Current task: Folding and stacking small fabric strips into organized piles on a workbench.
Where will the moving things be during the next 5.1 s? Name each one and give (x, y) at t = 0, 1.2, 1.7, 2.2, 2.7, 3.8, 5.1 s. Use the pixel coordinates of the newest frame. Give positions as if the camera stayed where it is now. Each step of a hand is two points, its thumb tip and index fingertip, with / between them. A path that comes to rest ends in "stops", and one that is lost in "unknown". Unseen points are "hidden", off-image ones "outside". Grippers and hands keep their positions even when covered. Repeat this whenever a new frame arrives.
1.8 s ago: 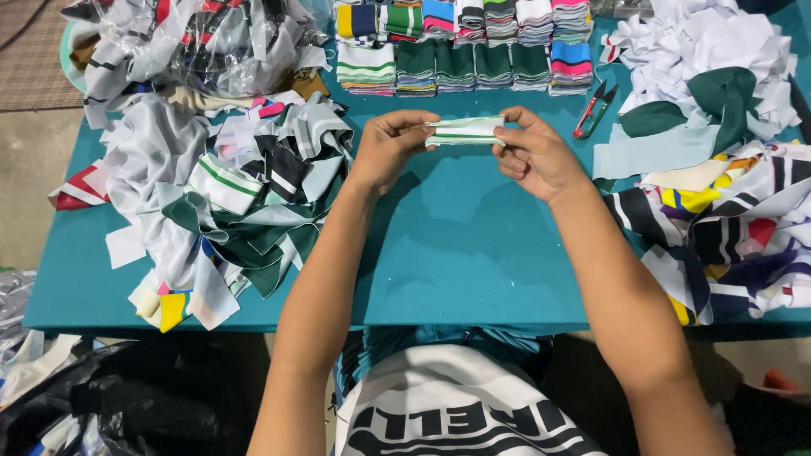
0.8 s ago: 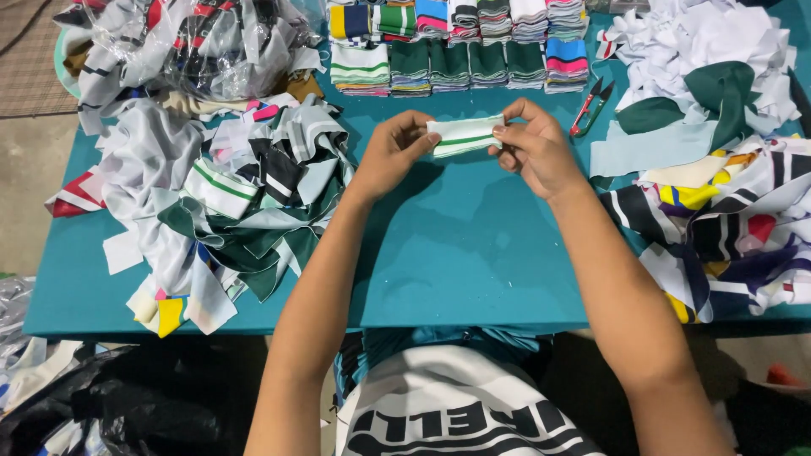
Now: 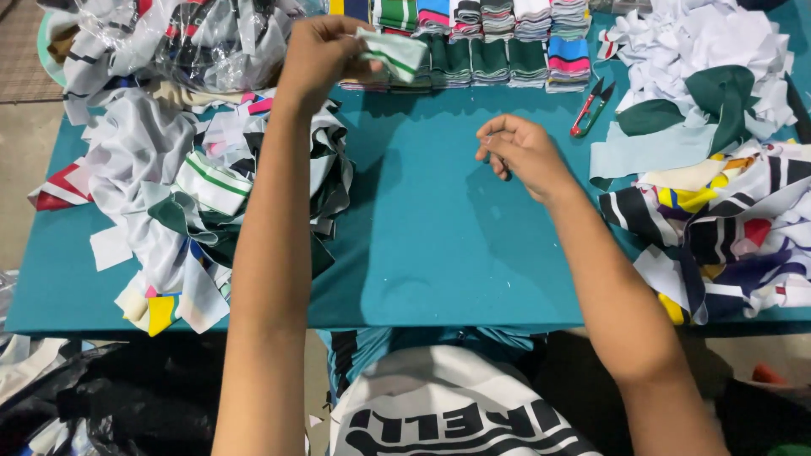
folded white fabric strip with green stripes: (394, 54) (366, 48) (360, 45) (353, 47) stops
long white fabric strip with green stripes: (213, 184) (213, 184) (213, 184) (213, 184) (213, 184) (343, 154) (442, 191)
left hand: (363, 43)/(375, 37) (341, 41)/(328, 11) (402, 101)/(384, 52) (387, 102)/(364, 79) (277, 137)/(237, 115) (478, 164)/(504, 146) (465, 157)/(491, 196)
right hand: (483, 137)/(479, 138) (480, 140)/(474, 140) (475, 142)/(470, 142) (475, 143)/(468, 144) (469, 147)/(465, 143) (469, 151)/(458, 145) (515, 126)/(514, 75)

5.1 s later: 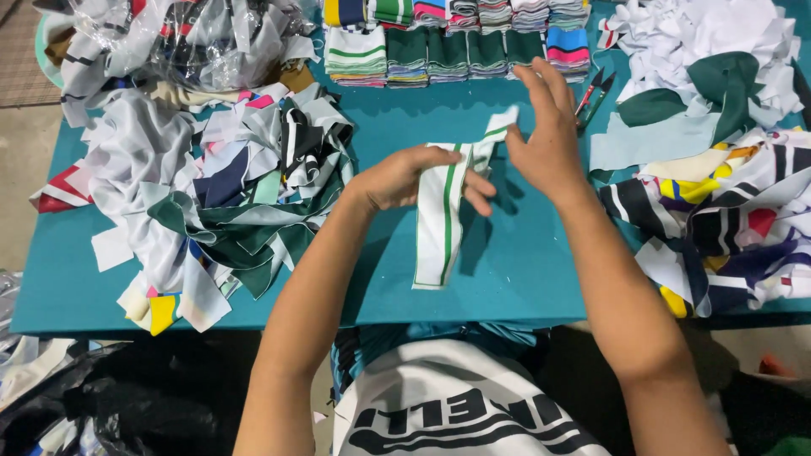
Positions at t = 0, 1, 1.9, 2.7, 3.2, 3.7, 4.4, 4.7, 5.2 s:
long white fabric strip with green stripes: (444, 190) (445, 113) (439, 124) (464, 137) (501, 130) (454, 177) stops
left hand: (466, 155)/(494, 194) (354, 78)/(384, 69) (410, 116)/(396, 49) (476, 164)/(474, 151) (469, 187)/(473, 141) (484, 176)/(485, 121) (466, 139)/(469, 127) (470, 136)/(473, 135) (464, 127)/(472, 132)
right hand: (517, 122)/(515, 71) (508, 126)/(503, 117) (492, 115)/(475, 105) (486, 132)/(490, 125) (559, 92)/(564, 79) (482, 149)/(476, 130) (476, 130)/(473, 130) stops

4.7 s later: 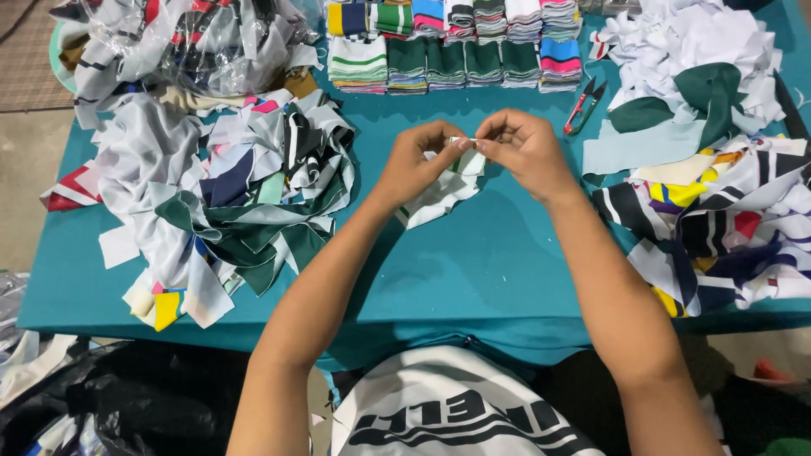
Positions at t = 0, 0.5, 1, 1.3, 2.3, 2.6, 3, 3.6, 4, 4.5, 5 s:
long white fabric strip with green stripes: (450, 181) (450, 183) (453, 181) (450, 174) (458, 184) (456, 182) (457, 173) (456, 173) (458, 169) (457, 159) (460, 155)
left hand: (468, 142)/(471, 141) (462, 133)/(470, 138) (467, 140)/(471, 135) (451, 121)/(454, 118) (464, 139)/(466, 146) (462, 133)/(462, 146) (463, 137)/(462, 142) (460, 145)/(455, 146) (455, 150)/(458, 141) (446, 138)/(463, 136) (444, 130)/(461, 144)
right hand: (476, 141)/(477, 132) (474, 138)/(473, 135) (473, 135)/(471, 134) (454, 161)/(456, 160) (473, 139)/(467, 135) (472, 134)/(466, 140) (477, 128)/(471, 136) (465, 141)/(464, 146) (468, 140)/(466, 144) (479, 133)/(468, 136) (497, 127)/(475, 141)

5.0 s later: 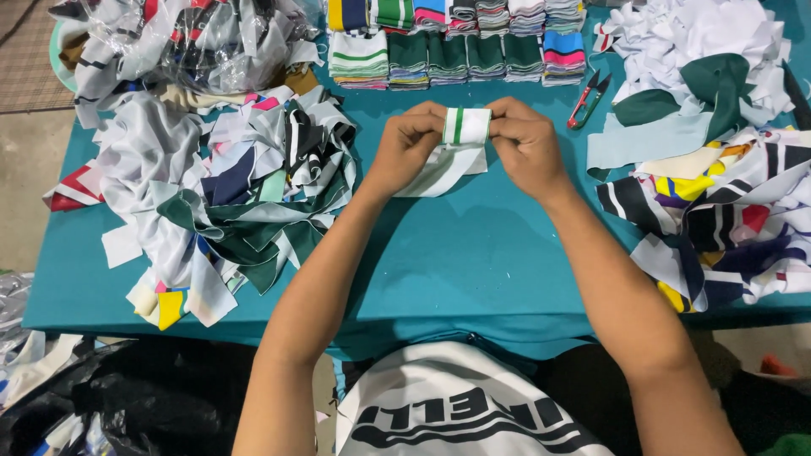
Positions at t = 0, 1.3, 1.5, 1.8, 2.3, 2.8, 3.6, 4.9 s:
long white fabric strip with green stripes: (460, 149) (462, 149) (476, 137) (489, 150) (469, 152) (461, 149) (466, 154) (460, 156)
left hand: (444, 125)/(461, 138) (470, 144)/(465, 134) (476, 153)/(473, 150) (468, 214)/(501, 201) (472, 138)/(467, 136) (456, 123)/(454, 123) (461, 134)/(463, 129) (462, 125)/(466, 122)
right hand: (497, 121)/(475, 135) (476, 122)/(470, 124) (498, 102)/(495, 102) (537, 85)/(537, 86) (483, 120)/(480, 119) (463, 136)/(463, 138) (468, 136)/(463, 133) (488, 132)/(470, 138)

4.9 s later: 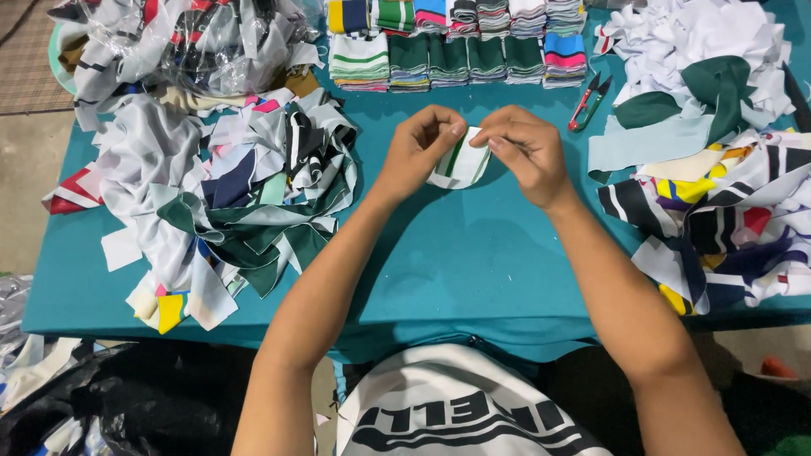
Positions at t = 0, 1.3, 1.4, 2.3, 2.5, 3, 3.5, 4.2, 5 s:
long white fabric strip with green stripes: (461, 158) (505, 125) (515, 121) (469, 184) (465, 187) (469, 180) (469, 174) (469, 170) (466, 165)
left hand: (464, 127)/(468, 125) (475, 184)/(455, 167) (473, 197)/(455, 161) (455, 134)/(455, 138) (456, 135)/(456, 138) (457, 133)/(455, 134) (463, 142)/(467, 146) (463, 142)/(466, 145) (458, 135)/(465, 137)
right hand: (490, 135)/(472, 140) (544, 90)/(549, 87) (563, 84)/(566, 80) (470, 138)/(464, 138) (471, 141)/(461, 148) (474, 135)/(464, 146) (484, 125)/(476, 136) (479, 126)/(477, 137) (472, 128)/(469, 133)

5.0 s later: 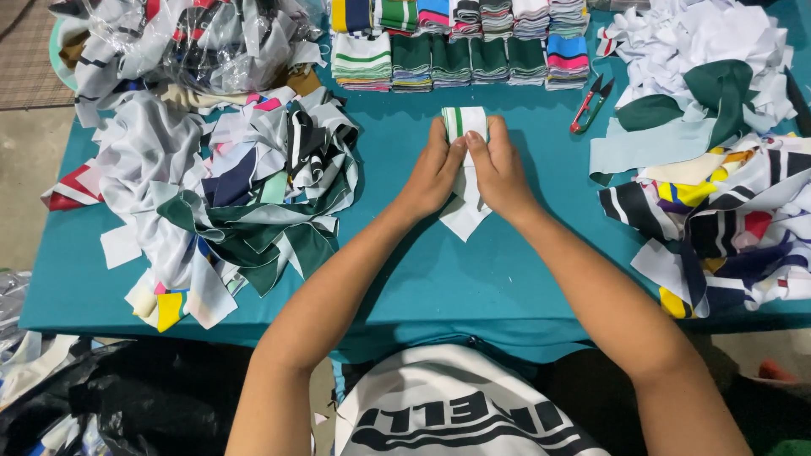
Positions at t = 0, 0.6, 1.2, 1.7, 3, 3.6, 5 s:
left hand: (459, 135)/(466, 137) (470, 147)/(466, 131) (469, 139)/(470, 142) (460, 139)/(462, 128) (449, 150)/(472, 144) (447, 120)/(452, 118) (459, 125)/(458, 129)
right hand: (473, 128)/(470, 133) (490, 121)/(483, 125) (483, 125)/(481, 120) (471, 134)/(469, 129) (521, 104)/(484, 130) (478, 120)/(463, 118) (464, 133)/(461, 128)

